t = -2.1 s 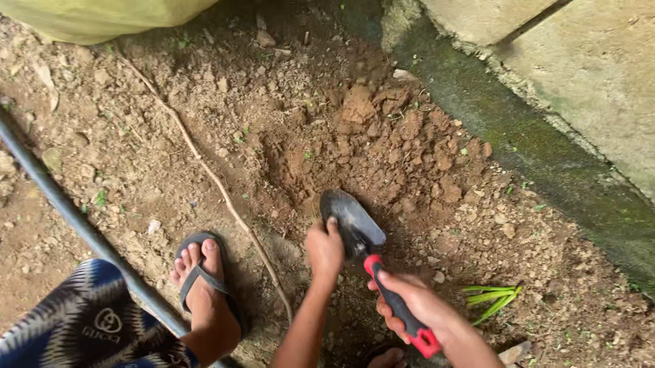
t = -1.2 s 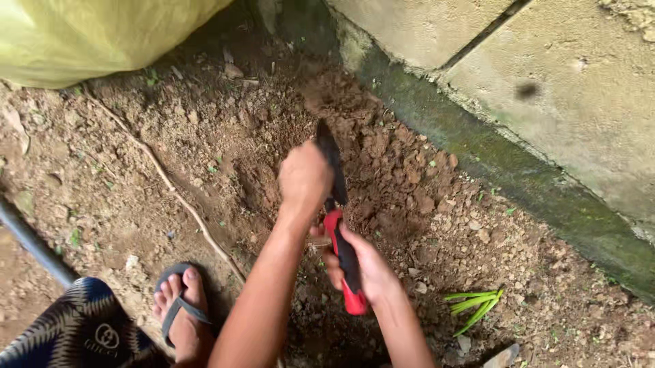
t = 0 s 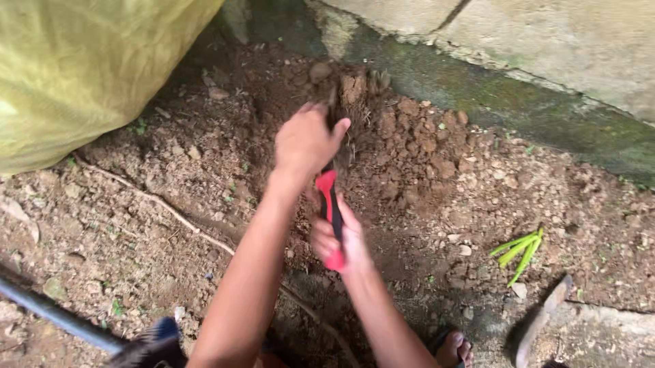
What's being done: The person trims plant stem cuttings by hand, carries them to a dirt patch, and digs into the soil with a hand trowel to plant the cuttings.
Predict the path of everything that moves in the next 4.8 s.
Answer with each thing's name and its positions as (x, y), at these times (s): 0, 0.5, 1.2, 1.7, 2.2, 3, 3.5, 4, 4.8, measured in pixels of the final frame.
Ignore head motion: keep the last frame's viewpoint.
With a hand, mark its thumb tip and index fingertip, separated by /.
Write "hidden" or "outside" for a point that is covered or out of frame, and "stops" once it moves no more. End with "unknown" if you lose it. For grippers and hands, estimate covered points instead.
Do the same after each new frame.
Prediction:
hand trowel with red and black handle: (326, 182) (421, 254) (487, 279) (423, 309) (454, 292) (485, 218) (455, 223) (458, 203) (473, 213)
left hand: (341, 120)/(324, 116) (405, 204)/(355, 159) (364, 185)/(363, 165) (431, 236)/(390, 185) (409, 209)/(389, 187) (392, 134)/(339, 97) (378, 147)/(388, 122) (400, 115)/(383, 113) (367, 145)/(372, 130)
right hand: (342, 196)/(312, 196) (423, 268)/(413, 274) (473, 303)/(464, 296) (404, 318)/(409, 323) (434, 292)/(435, 301) (483, 220)/(473, 235) (455, 246)/(462, 234) (441, 214)/(449, 219) (469, 234)/(484, 227)

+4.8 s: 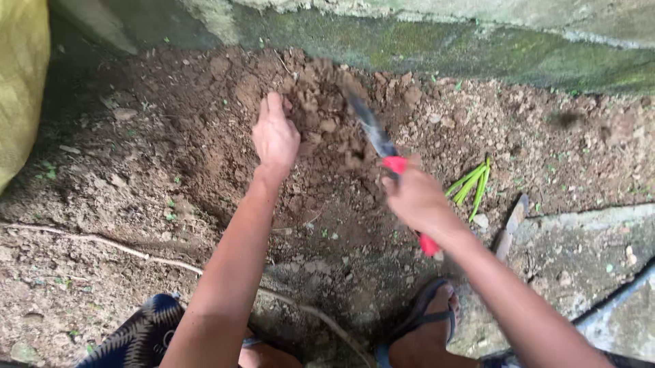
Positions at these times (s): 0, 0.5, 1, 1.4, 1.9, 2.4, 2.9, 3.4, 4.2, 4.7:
hand trowel with red and black handle: (392, 162) (338, 202) (402, 267) (345, 278) (340, 271) (347, 214) (315, 254) (342, 201) (349, 133) (350, 220)
left hand: (281, 122)/(280, 105) (315, 164)/(279, 140) (324, 167)/(317, 189) (334, 246)/(328, 247) (330, 234)/(329, 236) (333, 179)/(333, 182) (308, 216)/(307, 218) (325, 167)/(328, 174) (269, 80)/(260, 70) (289, 131)/(243, 111)
right hand: (392, 183)/(406, 172) (322, 215)/(326, 215) (398, 267)/(391, 274) (346, 267)/(339, 285) (332, 264)/(328, 279) (335, 212)/(335, 220) (296, 260)/(296, 271) (334, 194)/(328, 203) (360, 160)/(363, 144) (350, 215)/(343, 226)

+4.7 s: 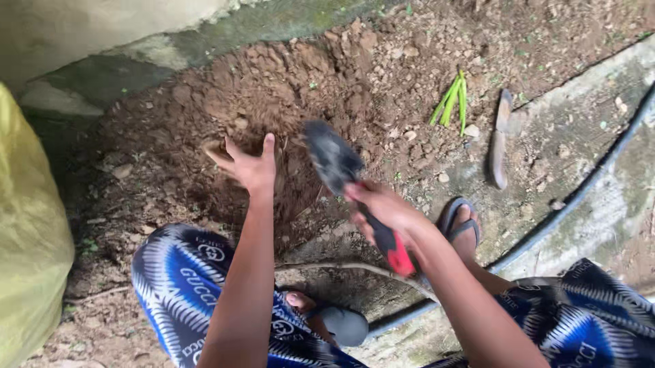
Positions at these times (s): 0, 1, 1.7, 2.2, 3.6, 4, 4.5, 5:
hand trowel with red and black handle: (354, 191) (324, 188) (481, 132) (482, 72) (340, 99) (309, 117) (338, 96) (354, 86)
green stem cutting: hidden hidden hidden (427, 86) (223, 115) (238, 122) (239, 117) (235, 117)
left hand: (271, 133)/(225, 133) (280, 156)/(274, 167) (394, 113)/(397, 107) (420, 98)/(417, 97) (231, 116)/(229, 108) (243, 124)/(240, 116) (244, 121)/(244, 112) (238, 120)/(237, 112)
right hand: (352, 188)/(351, 198) (317, 177)/(318, 192) (482, 145)/(477, 136) (475, 77)/(473, 79) (334, 111)/(340, 114) (298, 108)/(300, 124) (345, 101)/(350, 86) (349, 99)/(361, 97)

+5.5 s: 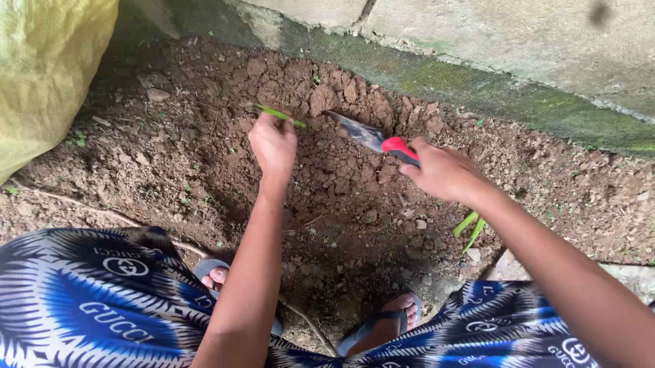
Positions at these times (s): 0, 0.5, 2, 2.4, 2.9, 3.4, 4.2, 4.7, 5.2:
hand trowel with red and black handle: (392, 145) (387, 131) (408, 137) (381, 147) (377, 165) (417, 176) (356, 176) (372, 177) (419, 198)
green stem cutting: (279, 114) (265, 125) (266, 106) (323, 78) (323, 95) (317, 102) (326, 98) (321, 93) (321, 93)
left hand: (283, 121)/(285, 113) (280, 131)/(274, 127) (275, 116)/(272, 108) (316, 83)/(320, 80) (312, 99)/(311, 97) (310, 107)/(313, 111) (308, 106)/(308, 108) (306, 112)/(276, 96) (335, 168)/(284, 116)
right hand: (403, 170)/(412, 160) (399, 159)/(404, 151) (419, 167)/(432, 160) (404, 166)/(404, 147) (402, 186)/(399, 171) (411, 205)/(423, 194) (350, 203)/(367, 188) (356, 205)/(370, 204) (405, 227)/(412, 223)

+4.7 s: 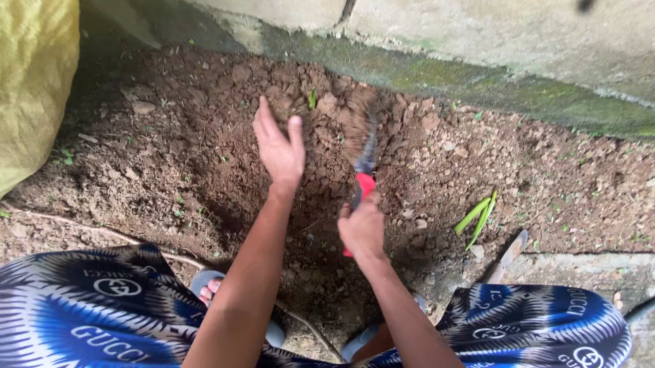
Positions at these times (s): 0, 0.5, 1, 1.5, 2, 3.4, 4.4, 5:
hand trowel with red and black handle: (365, 181) (412, 203) (385, 189) (379, 211) (420, 192) (377, 198) (483, 199) (285, 252)
left hand: (291, 119)/(261, 103) (326, 175)/(269, 124) (300, 161)/(262, 120) (292, 154)/(266, 132) (337, 154)/(272, 111) (313, 135)/(293, 101) (430, 201)/(424, 194) (208, 230)/(196, 221)
right hand: (349, 211)/(364, 209) (399, 235)/(407, 230) (372, 214)/(390, 210) (353, 225)/(360, 227) (405, 220)/(427, 212) (370, 218)/(393, 203) (490, 224)/(481, 203) (273, 257)/(283, 257)

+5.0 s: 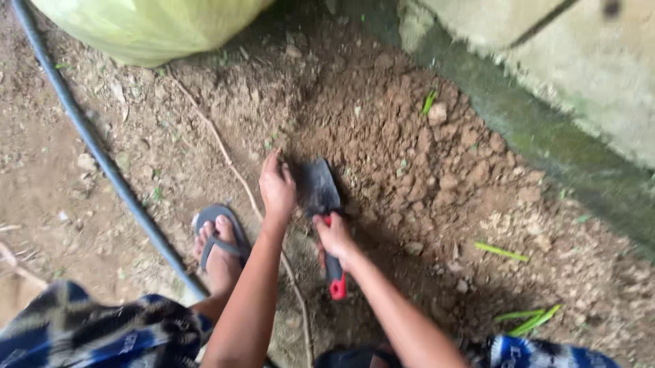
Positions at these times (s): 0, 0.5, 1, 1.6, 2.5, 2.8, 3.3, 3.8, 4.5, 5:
hand trowel with red and black handle: (326, 220) (325, 200) (356, 167) (448, 227) (457, 223) (461, 229) (452, 232) (472, 227) (616, 315) outside
green stem cutting: (501, 251) (501, 251) (501, 251) (501, 251) (501, 251) (501, 251) (501, 251) (501, 251) (501, 203) (516, 189)
left hand: (280, 163)/(276, 150) (279, 149)/(280, 139) (336, 87)/(344, 79) (398, 133)/(390, 101) (422, 124)/(426, 105) (434, 118)/(435, 101) (418, 111)/(404, 75) (430, 160)/(415, 101) (499, 223)/(499, 223) (523, 203)/(529, 198)
right hand: (314, 217)/(321, 223) (312, 193)/(314, 205) (364, 164)/(344, 177) (439, 227)/(453, 226) (450, 229)/(462, 225) (449, 231)/(461, 228) (450, 231)/(440, 227) (467, 232)/(471, 234) (605, 324)/(606, 312) outside

